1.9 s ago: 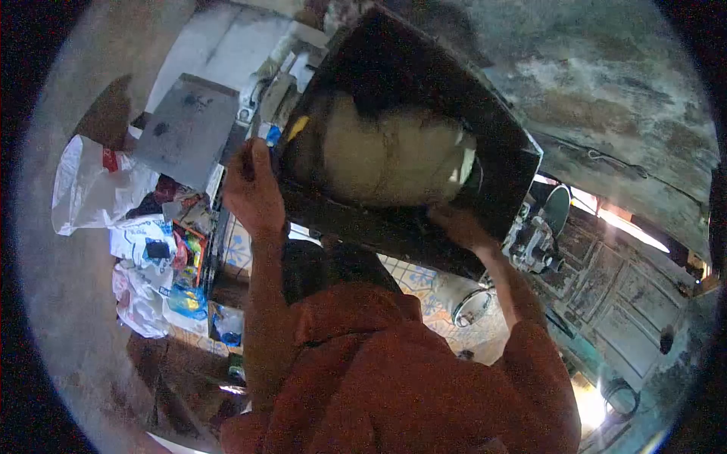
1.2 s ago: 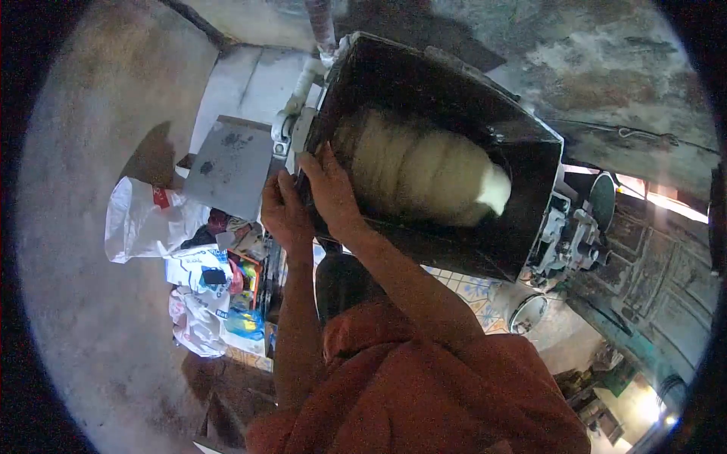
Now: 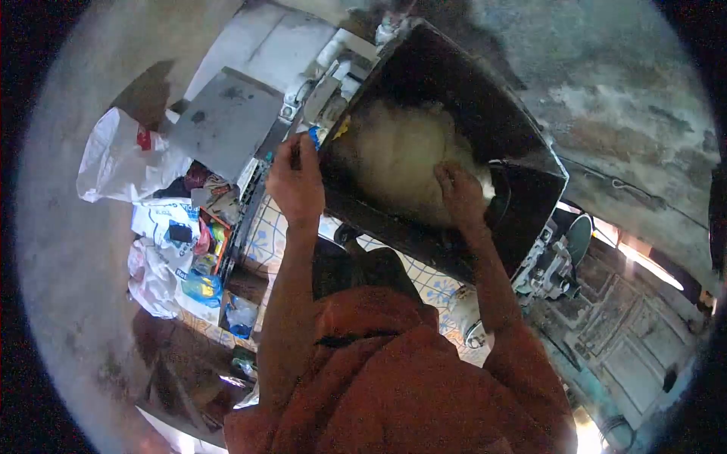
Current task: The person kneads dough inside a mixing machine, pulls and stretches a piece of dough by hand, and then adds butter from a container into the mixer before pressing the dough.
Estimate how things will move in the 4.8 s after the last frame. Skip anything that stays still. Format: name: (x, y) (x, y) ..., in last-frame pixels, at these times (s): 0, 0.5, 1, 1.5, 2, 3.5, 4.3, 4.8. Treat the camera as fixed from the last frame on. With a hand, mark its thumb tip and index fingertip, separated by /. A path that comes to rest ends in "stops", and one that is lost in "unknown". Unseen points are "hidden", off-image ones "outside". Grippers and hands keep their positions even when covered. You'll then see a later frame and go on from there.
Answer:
large lump of pale dough: (411, 161) (419, 165) (406, 156) (414, 162) (425, 153) (417, 152) (424, 165) (424, 165)
small piece of yellow butter: (342, 127) (342, 127) (342, 127) (342, 127) (342, 127) (342, 127) (395, 177) (492, 205)
right hand: (442, 169)/(447, 162) (449, 174)/(454, 168) (465, 155)/(466, 152) (402, 164)/(410, 147) (497, 185)/(498, 174) (450, 178)/(449, 165) (397, 181)/(397, 161) (489, 211)/(496, 192)

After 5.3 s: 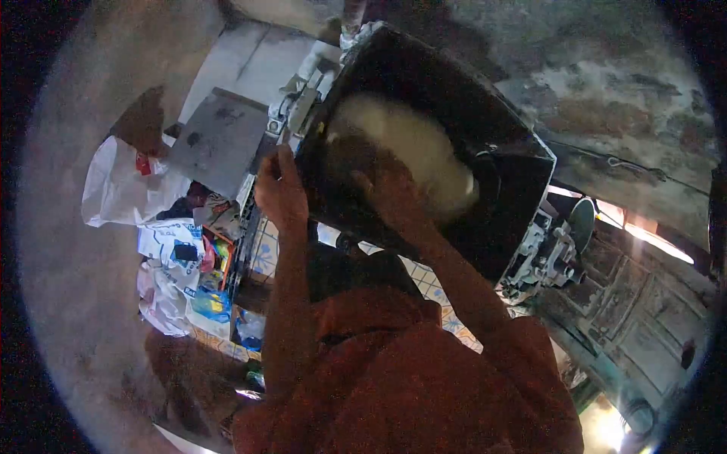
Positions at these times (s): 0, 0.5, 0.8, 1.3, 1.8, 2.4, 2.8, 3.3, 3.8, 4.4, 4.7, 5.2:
large lump of pale dough: (400, 153) (416, 163) (416, 163) (401, 158) (406, 159) (406, 159) (406, 159) (406, 159) (406, 159) (406, 154) (396, 159) (393, 148)
right hand: (363, 173)/(379, 163) (522, 198)/(518, 196) (510, 197)/(518, 189) (438, 215)/(438, 193) (482, 186)/(491, 167) (449, 218)/(451, 217) (364, 99)/(346, 104) (314, 137)/(313, 126) (501, 181)/(492, 167) (466, 152)/(465, 139) (437, 149)/(446, 135) (373, 159)/(400, 133)

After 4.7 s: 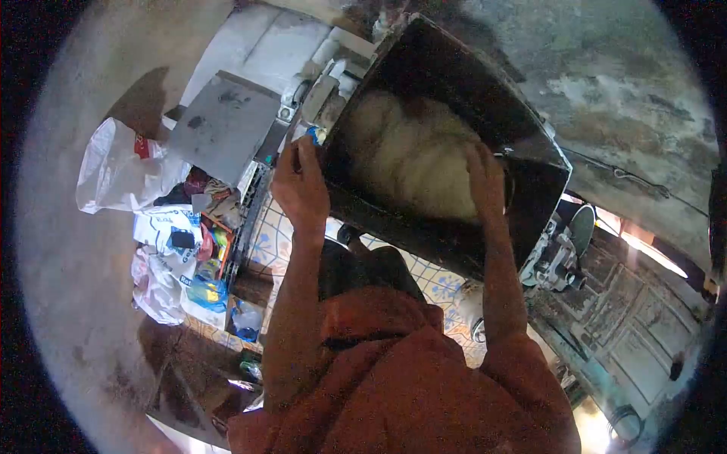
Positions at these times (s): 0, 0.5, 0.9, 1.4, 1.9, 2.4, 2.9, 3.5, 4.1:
right hand: (463, 151)/(471, 137) (400, 157)/(426, 131) (524, 184)/(522, 175) (506, 171)/(502, 162) (494, 190)/(495, 177) (461, 191)/(469, 166) (519, 237)/(522, 236) (522, 246)/(534, 242) (527, 247)/(529, 244)

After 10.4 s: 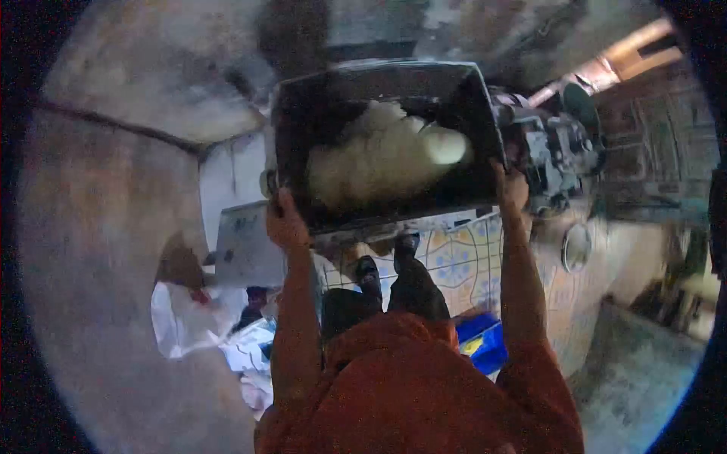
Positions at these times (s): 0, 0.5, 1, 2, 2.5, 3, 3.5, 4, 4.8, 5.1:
metal scraper: hidden hidden (350, 301) (356, 245) (366, 166) (402, 88) (395, 83) (375, 91) (367, 82) (403, 69)
left hand: (285, 185)/(281, 189) (274, 210)/(266, 209) (355, 315)/(355, 316) (343, 335)/(341, 333) (282, 257)/(278, 246) (279, 193)/(267, 204) (277, 195)/(270, 204) stops
right hand: (492, 160)/(505, 171) (500, 186)/(508, 171) (322, 283)/(329, 277) (281, 317)/(280, 311) (411, 199)/(409, 182) (421, 98)/(429, 87) (411, 97)/(408, 80) (388, 95)/(384, 83) (392, 84)/(396, 77) (424, 77)/(426, 68)

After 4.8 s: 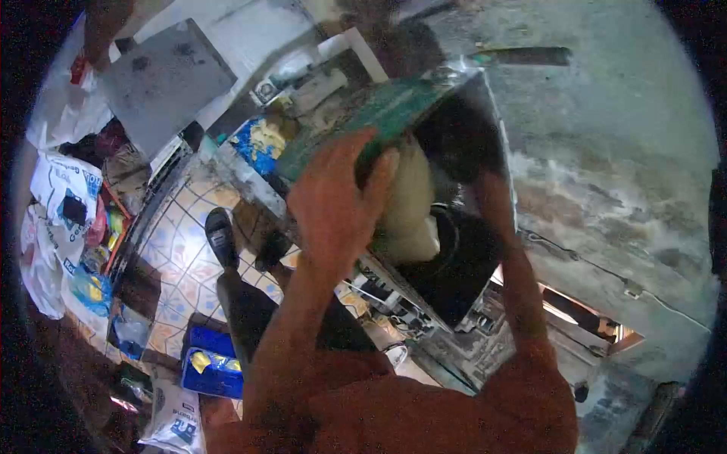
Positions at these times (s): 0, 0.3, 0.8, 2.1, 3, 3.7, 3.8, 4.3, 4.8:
metal scraper: (483, 157) (523, 203) (511, 205) (501, 212) (494, 215) (452, 201) (491, 232) (499, 256) (497, 275)
right hand: (495, 188)/(498, 186) (527, 227)/(531, 222) (509, 229)/(514, 220) (509, 231)/(513, 228) (492, 234)/(496, 227) (463, 221)/(466, 215) (503, 244)/(503, 241) (513, 277)/(513, 282) (508, 285)/(510, 271)

